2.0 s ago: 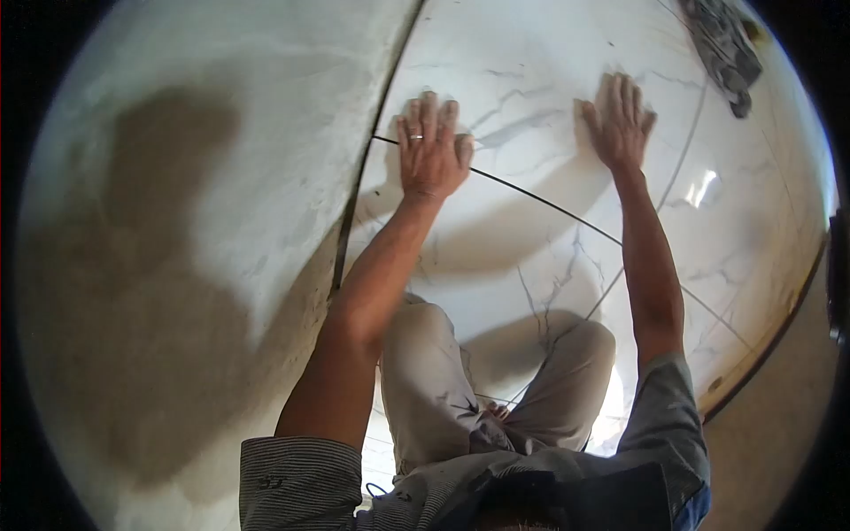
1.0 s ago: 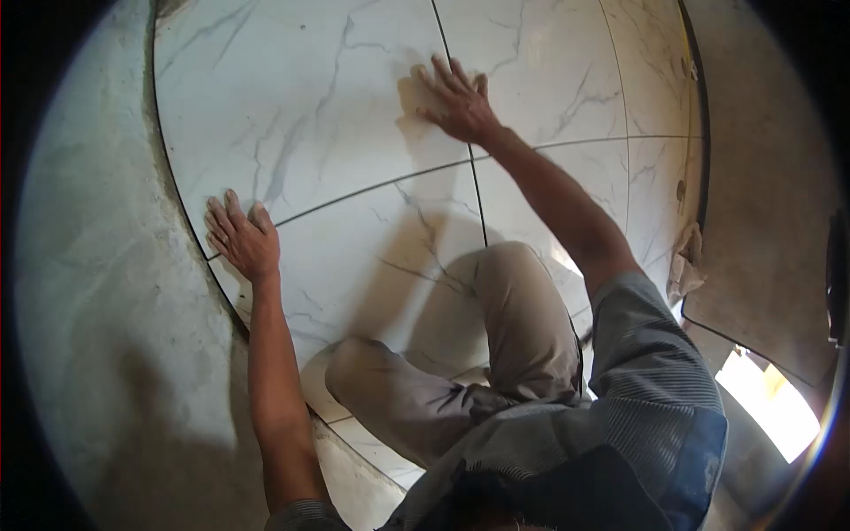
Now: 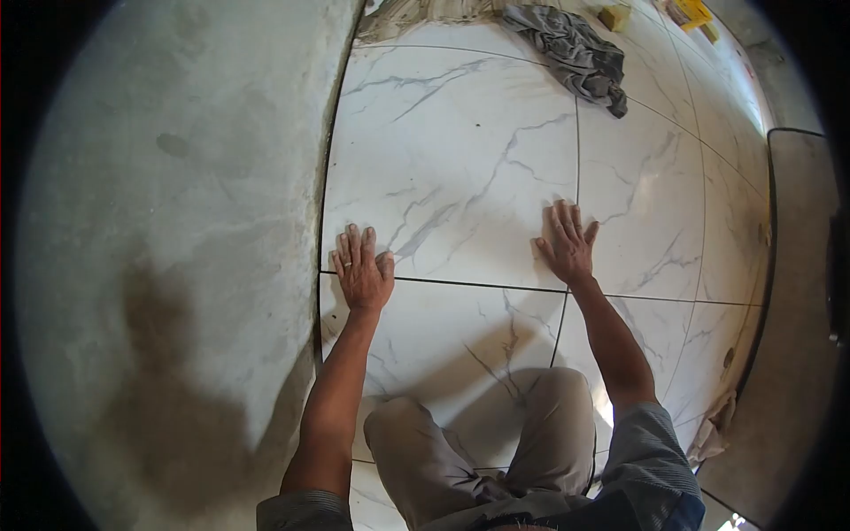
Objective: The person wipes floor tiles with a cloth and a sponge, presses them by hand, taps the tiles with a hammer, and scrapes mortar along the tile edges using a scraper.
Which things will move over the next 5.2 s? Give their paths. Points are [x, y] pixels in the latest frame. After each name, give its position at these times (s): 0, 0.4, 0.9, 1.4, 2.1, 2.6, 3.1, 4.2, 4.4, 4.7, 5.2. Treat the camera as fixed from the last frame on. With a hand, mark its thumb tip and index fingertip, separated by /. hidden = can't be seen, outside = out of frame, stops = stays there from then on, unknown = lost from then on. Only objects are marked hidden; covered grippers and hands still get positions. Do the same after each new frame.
left hand: [388, 252]/[367, 225] [387, 252]/[365, 226] [458, 349]/[441, 312] [366, 458]/[343, 441] [373, 454]/[355, 436] outside unknown
right hand: [539, 237]/[552, 203] [542, 253]/[555, 220] [602, 453]/[610, 440] [583, 459]/[587, 450] [556, 438]/[566, 419] outside unknown

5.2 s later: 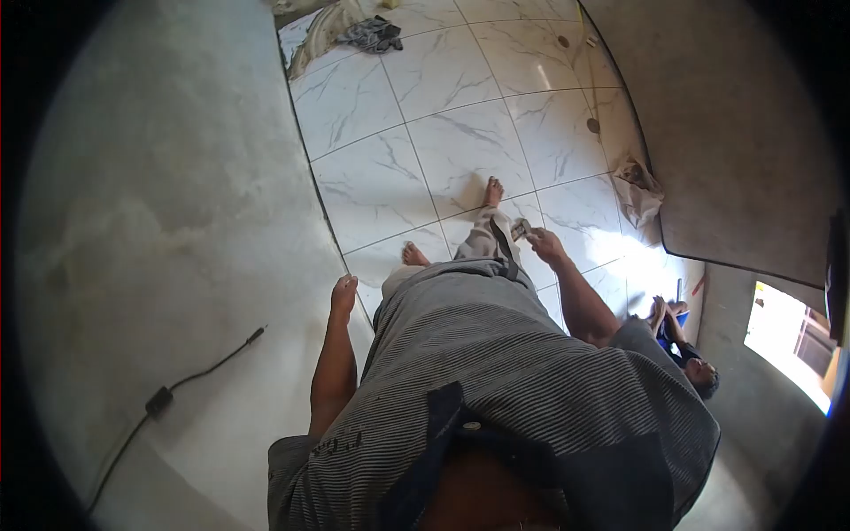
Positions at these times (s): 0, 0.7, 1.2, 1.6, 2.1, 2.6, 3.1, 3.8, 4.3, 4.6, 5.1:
left hand: [355, 274]/[351, 273] [480, 139]/[468, 145] [516, 52]/[507, 59] [544, 14]/[534, 18] outside outside outside outside outside outside outside
right hand: [526, 232]/[527, 229] [635, 135]/[632, 134] [652, 137]/[647, 141] [633, 149]/[632, 150] [634, 14]/[636, 14] outside outside outside outside stops

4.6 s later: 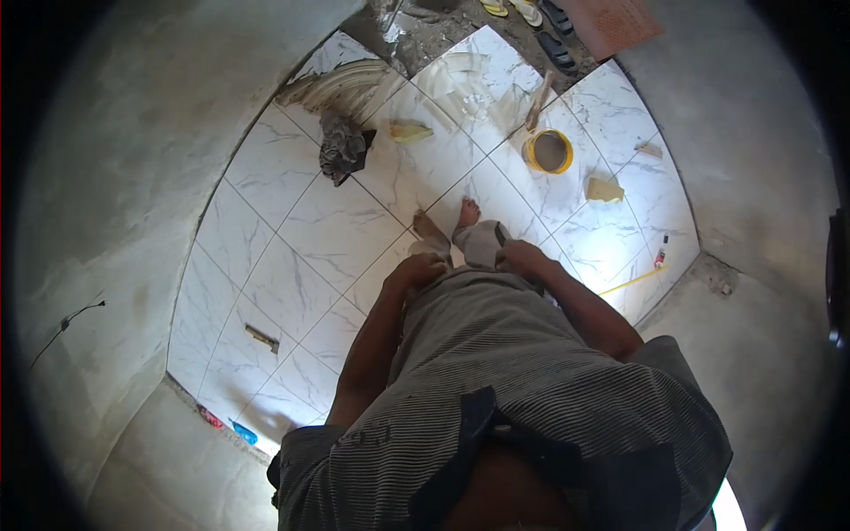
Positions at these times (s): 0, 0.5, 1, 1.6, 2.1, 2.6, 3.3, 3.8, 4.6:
left hand: [444, 261]/[440, 256] [455, 260]/[452, 262] [425, 178]/[422, 167] [419, 166]/[414, 153] [420, 172]/[413, 157] stops
right hand: [499, 266]/[500, 261] [512, 254]/[509, 253] [442, 102]/[441, 90] [433, 92]/[429, 82] unknown

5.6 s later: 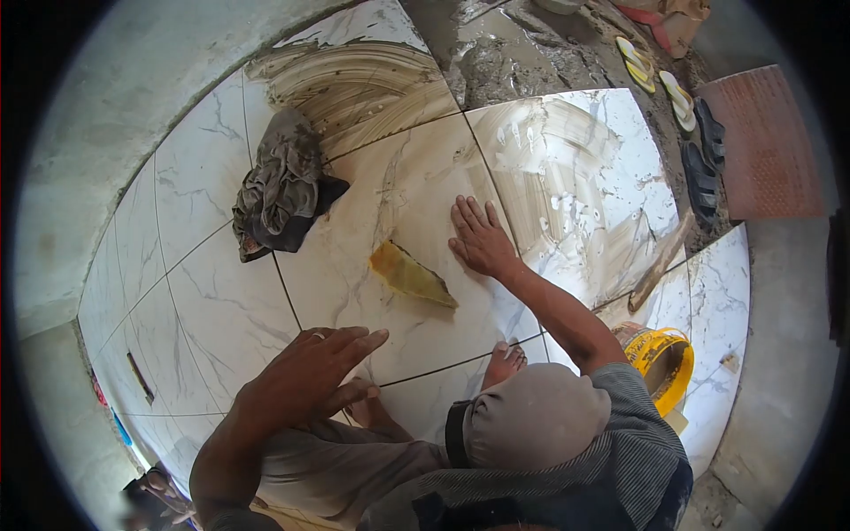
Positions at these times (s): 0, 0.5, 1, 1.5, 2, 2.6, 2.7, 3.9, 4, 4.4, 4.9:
grey cloth rag: [284, 186] [284, 186] [284, 186] [284, 186] [279, 186] [329, 237] [315, 262] [255, 341] stops
worn yellow wedge-shaped sponge: [410, 275] [410, 275] [410, 275] [388, 278] [393, 297] stops
left hand: [374, 389]/[382, 331] [372, 396]/[378, 339] [368, 396]/[374, 341] [348, 369]/[344, 313] [319, 186]/[279, 159] [310, 258]/[329, 237] [285, 282]/[301, 261] [293, 288]/[278, 242] [292, 287]/[277, 241] [293, 280]/[279, 237] [286, 203]/[272, 183]
right hand: [452, 238]/[456, 205] [453, 238]/[457, 204] [451, 245]/[455, 208] [401, 304]/[396, 258] [462, 332]/[465, 293] [463, 303]/[467, 273] [470, 300]/[476, 272] [471, 244]/[484, 210] [471, 243]/[484, 211] [475, 243]/[487, 209] [487, 245]/[501, 211]

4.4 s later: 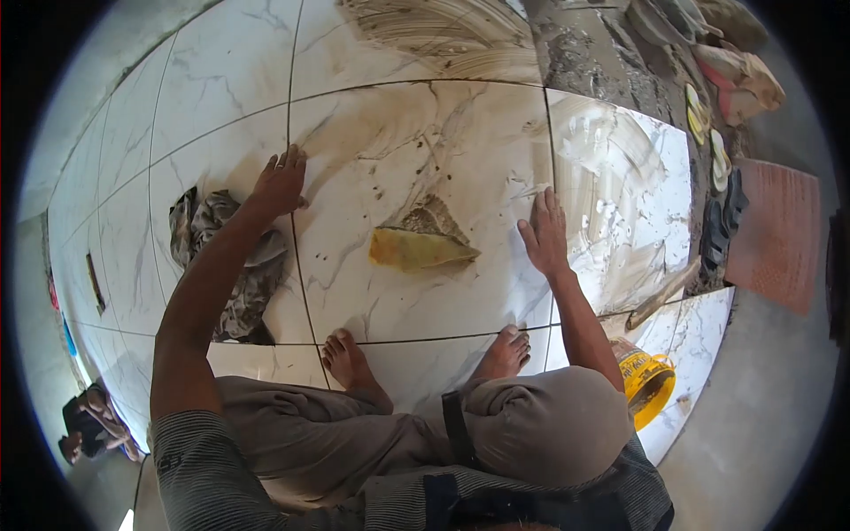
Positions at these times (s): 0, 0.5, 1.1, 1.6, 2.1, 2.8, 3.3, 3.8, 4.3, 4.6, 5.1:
grey cloth rag: [236, 265] [236, 265] [236, 265] [236, 265] [236, 265] [236, 265] [218, 249] [234, 217] [259, 285] [273, 255] [274, 123]
left hand: [305, 201]/[302, 148] [319, 113]/[308, 87] [325, 120]/[307, 89] [326, 121]/[308, 90] [281, 168]/[270, 138] [290, 354]/[255, 343] [236, 260]/[215, 251] [213, 252]/[204, 228] [225, 337]/[227, 332] [260, 353]/[253, 345] [271, 357]/[253, 346]
right hand: [521, 218]/[542, 189] [535, 224]/[555, 197] [534, 227]/[551, 201] [524, 222]/[539, 193] [527, 220]/[537, 193] [493, 198]/[475, 165] [352, 263]/[335, 238] [191, 234]/[195, 191] [266, 327]/[223, 299] [295, 341]/[262, 329] [251, 148]/[236, 132]

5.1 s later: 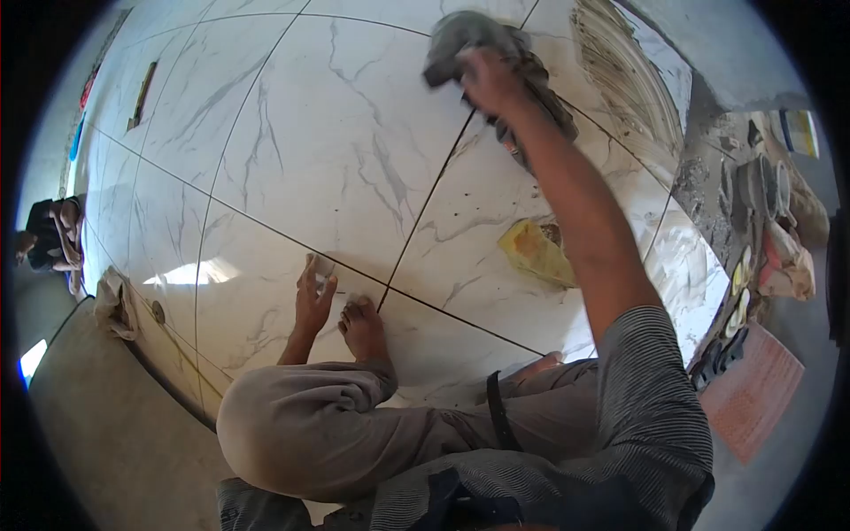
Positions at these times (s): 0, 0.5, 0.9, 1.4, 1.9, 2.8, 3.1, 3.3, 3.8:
grey cloth rag: [494, 73] [485, 81] [436, 165] [415, 272] [400, 204] [562, 338] [578, 346] stops
worn yellow wedge-shaped sponge: [535, 252] [535, 252] [535, 252] [535, 252] [535, 252] [535, 252] [526, 260] [557, 256] [670, 418]
left hand: [330, 275]/[312, 252] [317, 266]/[308, 248] [249, 142]/[230, 147] [258, 138]/[236, 147] stops
right hand: [457, 75]/[454, 51] [476, 74]/[496, 37] [422, 200]/[441, 158] [418, 254]/[441, 231] [370, 216]/[380, 174] [550, 312]/[573, 277] [549, 275]/[547, 245] [562, 288]/[582, 263] [668, 421]/[667, 427]

